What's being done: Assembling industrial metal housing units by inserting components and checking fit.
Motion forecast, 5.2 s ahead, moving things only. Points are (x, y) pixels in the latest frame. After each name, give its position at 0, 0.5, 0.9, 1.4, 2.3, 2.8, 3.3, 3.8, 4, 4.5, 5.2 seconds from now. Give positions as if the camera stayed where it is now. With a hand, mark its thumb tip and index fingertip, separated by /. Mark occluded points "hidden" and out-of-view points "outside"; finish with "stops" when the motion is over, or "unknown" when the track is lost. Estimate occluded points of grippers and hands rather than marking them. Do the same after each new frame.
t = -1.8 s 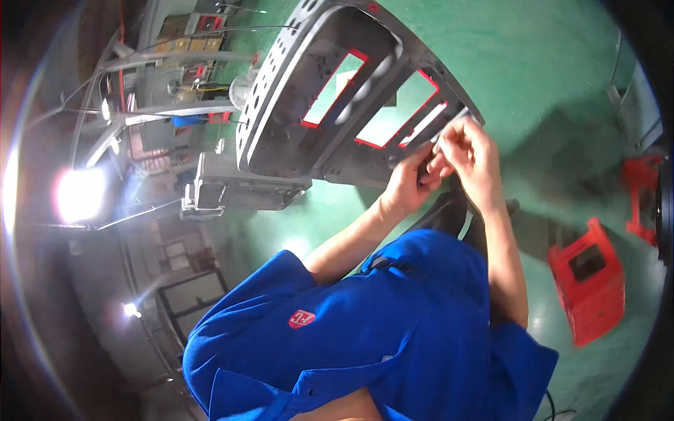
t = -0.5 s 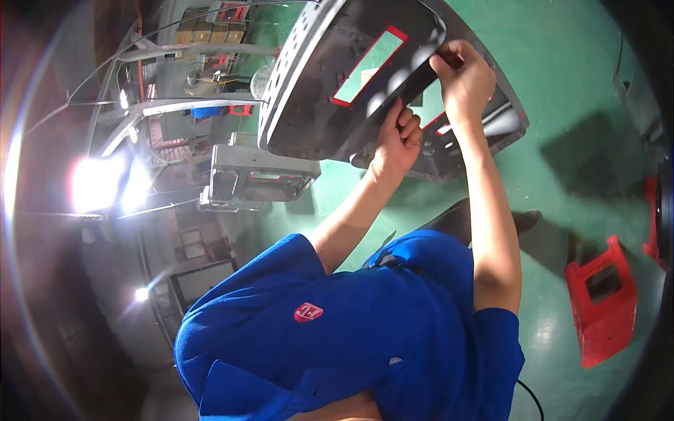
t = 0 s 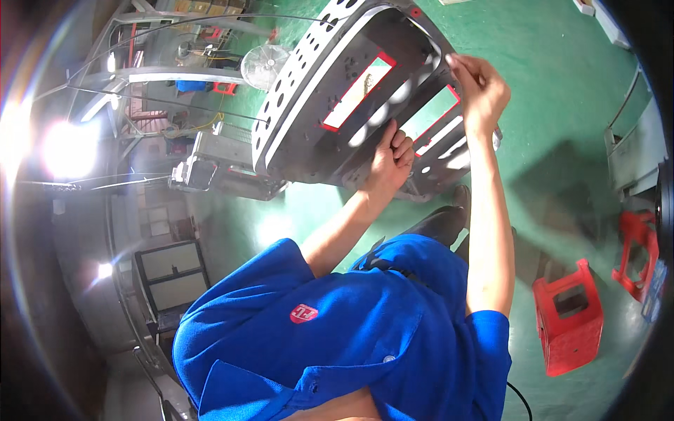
gray metal housing with red-taped openings: (379, 105) (367, 109) (369, 120) (332, 97) stops
handful of small dark screws: (396, 151) (428, 171) (452, 187) (477, 206) hidden hidden hidden (356, 192) (357, 192) stops
left hand: (390, 122)/(393, 145) (390, 117)/(396, 141) (391, 114)/(397, 138) (484, 188)/(495, 188) (486, 210)/(494, 211) (412, 207)/(423, 209) (383, 204)/(392, 208) (367, 193)/(367, 198) (368, 192)/(367, 197) (370, 192)/(373, 199) (373, 186)/(379, 193)
right hand: (454, 61)/(457, 59) (416, 6)/(419, 3) outside (476, 200)/(477, 189) (485, 224)/(484, 219) (405, 219)/(403, 214) (378, 219)/(377, 217) (428, 157)/(429, 156) (427, 151)/(428, 149) (425, 147)/(427, 147) (385, 175)/(389, 177)

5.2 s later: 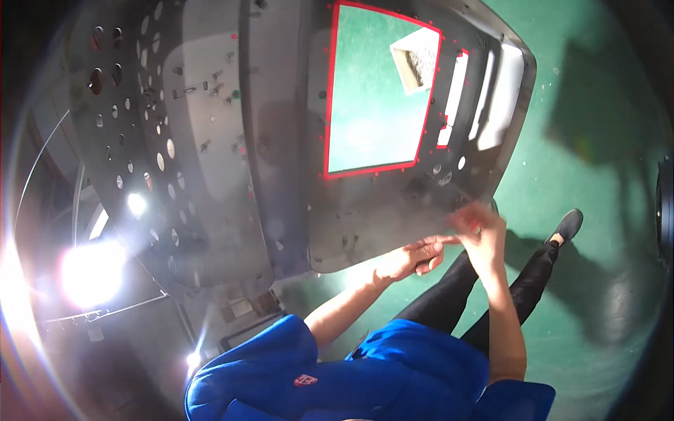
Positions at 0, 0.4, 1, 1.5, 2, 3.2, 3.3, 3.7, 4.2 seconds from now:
left hand: (439, 242)/(453, 247) (455, 245)/(467, 248) (464, 255)/(481, 248) (474, 250)/(477, 240) (464, 246)/(460, 263) (478, 213)/(483, 193) (479, 214)/(486, 196) (479, 227)/(483, 206) (479, 226)/(481, 206)
right hand: (450, 216)/(458, 215) (451, 255)/(455, 249) (493, 201)/(491, 197) (399, 24)/(402, 24) (404, 25)/(410, 25) (475, 98)/(474, 100) (457, 68)/(456, 69) (439, 48)/(440, 48) (435, 48)/(436, 46)

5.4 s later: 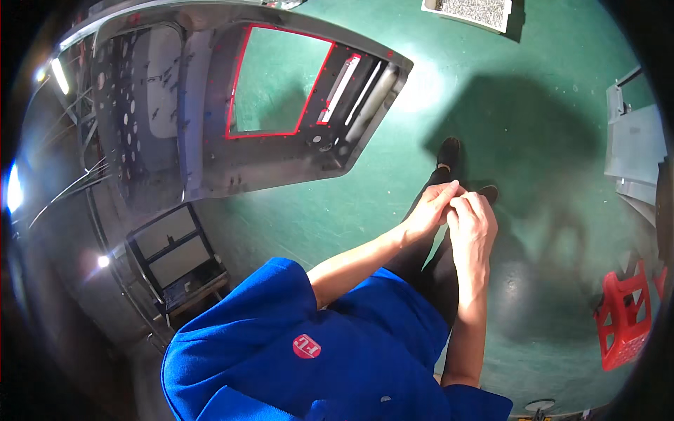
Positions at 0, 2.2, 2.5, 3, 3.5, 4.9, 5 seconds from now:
left hand: (453, 183)/(466, 201) (494, 236)/(498, 241) (553, 279)/(554, 290) (625, 234)/(638, 196) (633, 242)/(648, 186) (643, 284)/(645, 282) (644, 285)/(646, 285)
right hand: (455, 209)/(456, 206) (483, 272)/(491, 269) (533, 319)/(541, 321) unknown

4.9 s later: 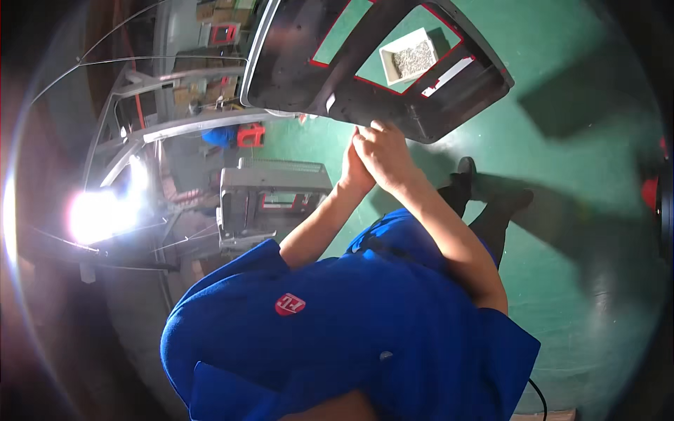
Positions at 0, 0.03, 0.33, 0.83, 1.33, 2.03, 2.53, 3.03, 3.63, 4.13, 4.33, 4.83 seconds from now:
gray metal housing with red-taped openings: (374, 58) (374, 58) (374, 58) (353, 71) (366, 79) (360, 90) (357, 107) (361, 118) (361, 118) (365, 115) (367, 116) (371, 115)
handful of small dark screws: hidden hidden hidden (372, 106) (379, 112) (369, 111) (371, 112) (435, 101) (474, 81) hidden hidden hidden
left hand: (354, 130)/(373, 127) (358, 129)/(377, 127) (388, 112)/(400, 114) (358, 86)/(378, 79) (367, 91)/(385, 84) (358, 94)/(374, 85) (359, 93)/(370, 83) (418, 77)/(444, 72) (459, 61)/(475, 62) (449, 43)/(454, 54) (456, 49)/(459, 58) (456, 56)/(458, 64)
right hand: (359, 149)/(354, 140) (362, 146)/(358, 137) (396, 103)/(396, 103) outside (502, 10)/(504, 6) (436, 18)/(439, 14) (410, 12)/(411, 10) (475, 37)/(474, 31) (485, 54)/(483, 52) (494, 74)/(495, 73) (501, 78)/(501, 77) (499, 79)/(498, 76)

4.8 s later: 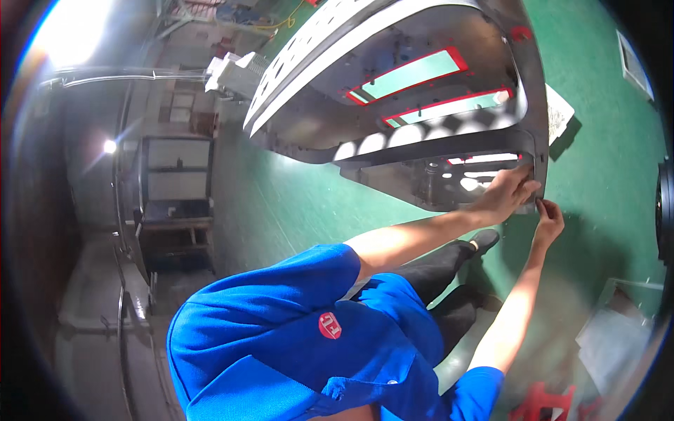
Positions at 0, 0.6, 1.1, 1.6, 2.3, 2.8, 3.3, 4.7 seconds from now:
gray metal housing with red-taped openings: (411, 111) (445, 108) stops
left hand: (533, 181)/(526, 186) (516, 225)/(525, 240) (566, 294)/(569, 306) (578, 347)/(578, 353) (605, 341)/(612, 330) (611, 345)/(620, 325) (611, 340)/(618, 326) unknown
right hand: (539, 201)/(541, 198) (532, 248)/(536, 245) (555, 323)/(557, 318) (571, 365)/(573, 366) (586, 341)/(586, 339) (590, 310)/(589, 307) (594, 306)/(592, 305) unknown

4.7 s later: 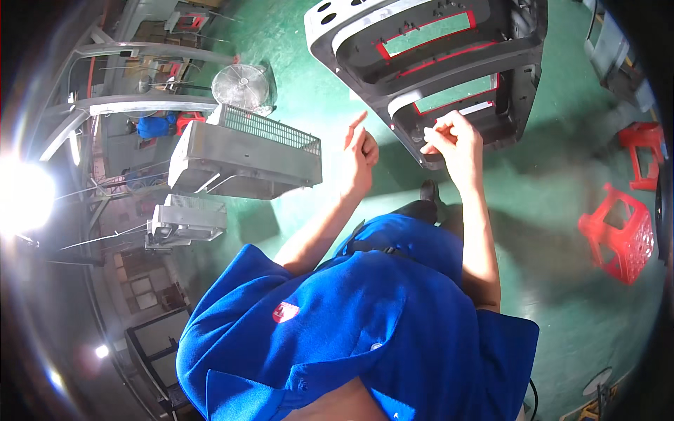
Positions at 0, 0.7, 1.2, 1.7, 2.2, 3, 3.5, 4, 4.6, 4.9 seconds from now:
gray metal housing with red-taped openings: (437, 68) (406, 85) (395, 74) (398, 54) (405, 44) (390, 41) (395, 54) (390, 45) (384, 58) (384, 58)
handful of small dark screws: (363, 151) (358, 137) (355, 129) (347, 138) (403, 144) (432, 85) (435, 87) hidden hidden hidden
left hand: (367, 130)/(370, 115) (366, 121)/(366, 103) (362, 112)/(369, 101) (353, 121)/(357, 106) (411, 127)/(419, 124) (421, 64)/(434, 63) (432, 70)/(437, 80) (431, 55)/(445, 61) (464, 90)/(480, 94) (480, 104)/(493, 112)
right hand: (431, 129)/(437, 133) (395, 95)/(402, 93) (394, 78)/(399, 76) (375, 86)/(382, 83) (415, 136)/(413, 135) (472, 11)/(469, 11) outside outside (474, 105)/(471, 100) (496, 124)/(493, 118)

